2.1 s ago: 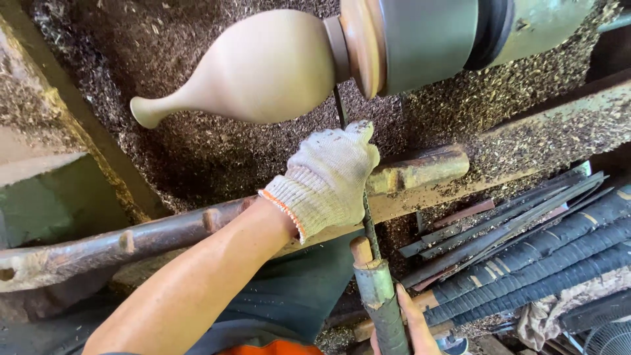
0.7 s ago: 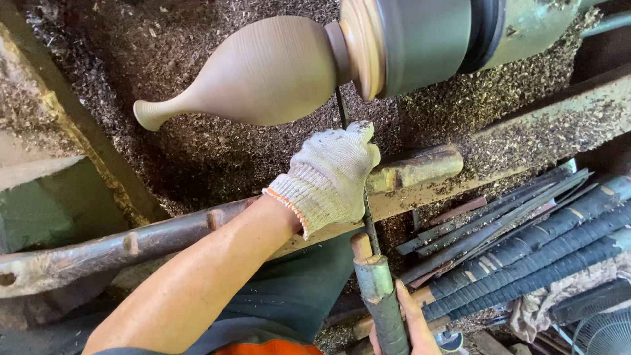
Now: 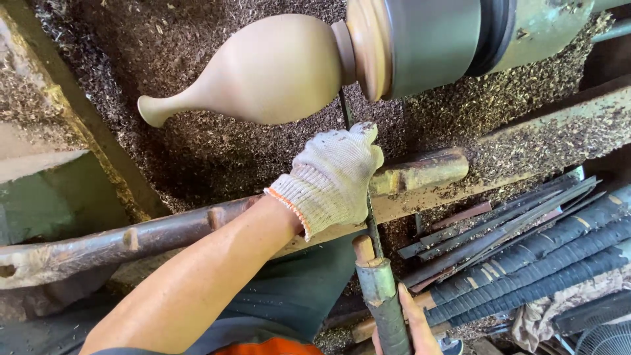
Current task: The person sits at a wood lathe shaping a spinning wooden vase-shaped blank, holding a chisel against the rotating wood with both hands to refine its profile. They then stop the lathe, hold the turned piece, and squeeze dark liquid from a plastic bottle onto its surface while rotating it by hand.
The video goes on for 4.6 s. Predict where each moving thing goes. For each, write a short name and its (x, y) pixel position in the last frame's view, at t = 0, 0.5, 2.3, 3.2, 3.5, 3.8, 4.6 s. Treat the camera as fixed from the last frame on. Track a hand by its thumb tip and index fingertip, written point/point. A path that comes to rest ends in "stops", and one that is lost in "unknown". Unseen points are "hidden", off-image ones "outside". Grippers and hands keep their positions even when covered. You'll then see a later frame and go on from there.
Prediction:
long turning chisel with black wrapped handle: (378, 286) (375, 286) (433, 303) (462, 247) (455, 251) (449, 253) (436, 260)
left hand: (354, 196)/(360, 174) (354, 197)/(363, 173) (385, 173)/(388, 161) (388, 184)/(380, 166) (387, 187)/(378, 158) (389, 184)/(377, 149) (385, 185)/(377, 147)

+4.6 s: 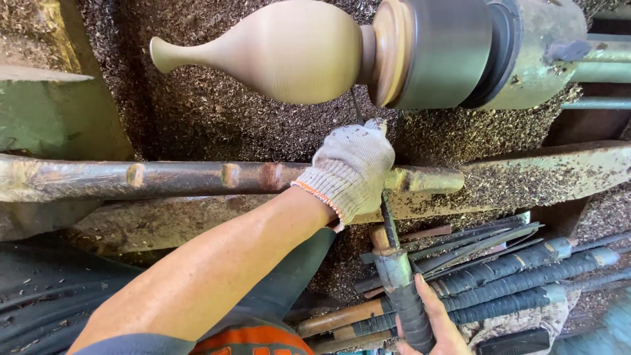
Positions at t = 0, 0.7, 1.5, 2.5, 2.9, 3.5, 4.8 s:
long turning chisel with black wrapped handle: (395, 274) (394, 274) (375, 308) (343, 262) (343, 263) (338, 267) (340, 267)
left hand: (366, 189)/(366, 152) (366, 187)/(367, 157) (382, 171)/(381, 165) (332, 187)/(345, 168) stops
right hand: (398, 342)/(419, 277) (394, 341)/(417, 277) outside/(376, 339) outside/(342, 295) outside/(342, 295) stops

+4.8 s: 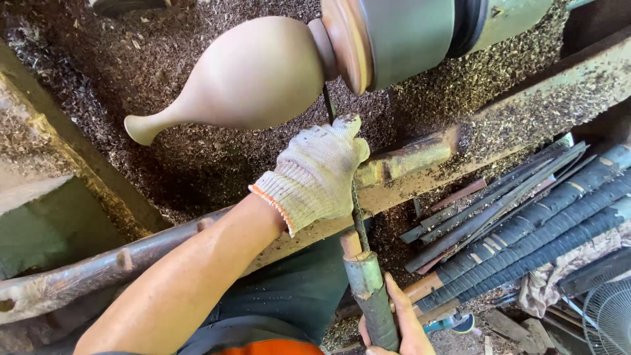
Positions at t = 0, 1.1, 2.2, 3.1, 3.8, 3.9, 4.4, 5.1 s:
long turning chisel with black wrapped handle: (366, 278) hidden outside stops
turned wooden vase: (252, 75) (252, 75) (252, 75) (252, 75) (283, 50) (278, 53) (281, 43) (291, 39)
notched wooden tool rest bar: (197, 231) (197, 231) (197, 231) (197, 231) (197, 231) (197, 231) (157, 266) (135, 271)
left hand: (343, 193)/(350, 165) (332, 136)/(334, 38) (164, 77)/(155, 36) (46, 10)/outside (317, 64)/outside (310, 57)/outside (54, 256)/outside (37, 256)/outside

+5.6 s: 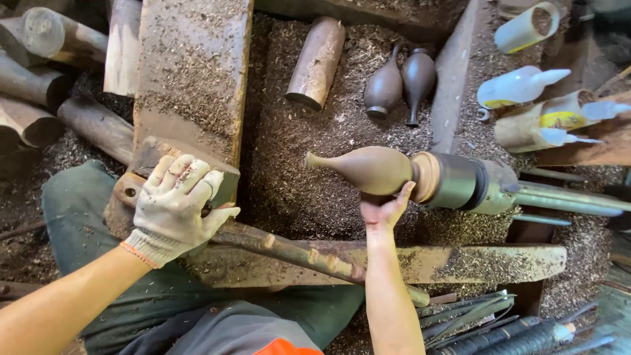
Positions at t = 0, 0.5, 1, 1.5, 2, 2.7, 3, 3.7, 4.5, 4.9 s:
turned wooden vase: (373, 171) (374, 168) (374, 167) (377, 167) (377, 169) (374, 166) (372, 167) (385, 157) (386, 152) (385, 148)
notched wooden tool rest bar: (271, 244) (271, 230) (269, 224) (267, 223) (267, 217) (279, 223) (312, 212) stops
left hand: (235, 211)/(217, 176) (234, 205)/(218, 170) (234, 202)/(219, 169) (236, 202)/(219, 169) (236, 198)/(221, 169) (235, 198)/(216, 173) (285, 203)/(275, 159) (370, 187)/(372, 123) (372, 184)/(371, 121) (373, 177)/(376, 118)
right hand: (417, 184)/(396, 162) (416, 178)/(398, 160) (415, 177)/(400, 162) (415, 177)/(401, 163) (417, 178)/(400, 163) (414, 177)/(400, 164) (410, 179)/(398, 165) (453, 227)/(461, 221) (351, 225)/(361, 205) (364, 227)/(368, 229)

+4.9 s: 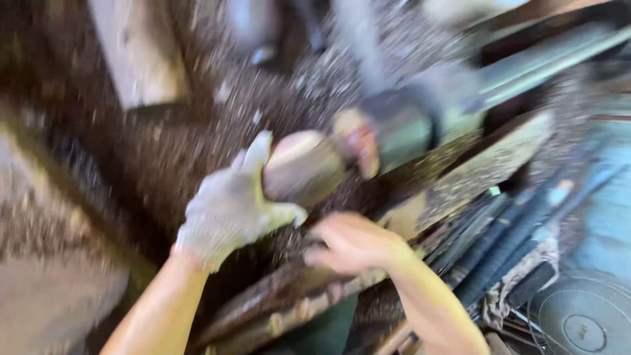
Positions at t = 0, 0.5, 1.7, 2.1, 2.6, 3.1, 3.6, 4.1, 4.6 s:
turned wooden vase: (300, 170) (301, 166) (305, 170) (309, 168) (310, 166) (313, 165) (298, 170) stops
notched wooden tool rest bar: (271, 324) (271, 324) (271, 324) (271, 324) (271, 324) (271, 324) (271, 324) (271, 324) (197, 311)
small plastic squeeze bottle with thin nozzle: hidden outside (379, 232) (382, 214) (366, 205) (373, 203) (352, 270) (193, 302) (16, 338)
flat steel scraper blade: hidden hidden hidden hidden hidden hidden hidden (441, 235) (462, 232)
left hand: (304, 218)/(267, 127) (306, 216)/(264, 129) (309, 221)/(268, 130) (308, 218)/(271, 127) (304, 223)/(274, 128) (308, 222)/(276, 125) (345, 290)/(332, 246) (195, 348)/(174, 306) (42, 280)/outside
right hand: (329, 247)/(335, 239) outside (365, 240)/(390, 217) (365, 221)/(392, 199) (344, 202)/(377, 186) (348, 206)/(385, 180) (324, 273)/(354, 274) (411, 252)/(429, 245) (417, 241)/(421, 250)

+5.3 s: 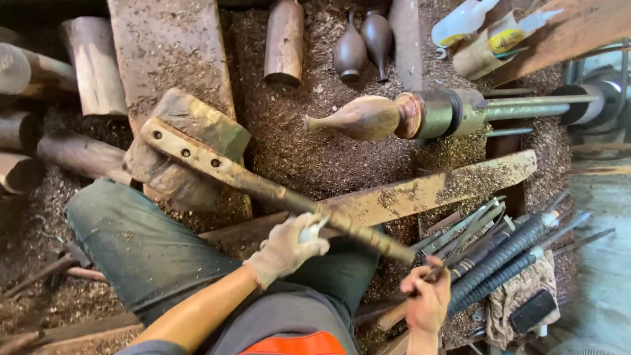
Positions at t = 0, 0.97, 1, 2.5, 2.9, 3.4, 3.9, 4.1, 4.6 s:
small plastic squeeze bottle with thin nozzle: (311, 234) (275, 215) (275, 215) (275, 214) (266, 212) (291, 217) (325, 247) (326, 253) (330, 258)
flat steel scraper blade: (446, 261) (320, 204) (325, 206) (317, 202) (355, 192) (449, 206) (470, 204) stops
left hand: (326, 245)/(320, 221) (293, 217)/(271, 193) (293, 217)/(270, 192) (275, 208)/(280, 217) (280, 211)/(269, 197) (301, 225)/(290, 199) (340, 269)/(326, 229) (339, 275)/(327, 233) (343, 282)/(336, 240)
right hand: (421, 282)/(428, 258) (329, 241)/(333, 223) (330, 243)/(334, 225) (325, 236)/(329, 221) (352, 230)/(365, 214) (432, 217)/(445, 212) (366, 257)/(372, 247) (368, 266)/(371, 257) (372, 270)/(368, 260)

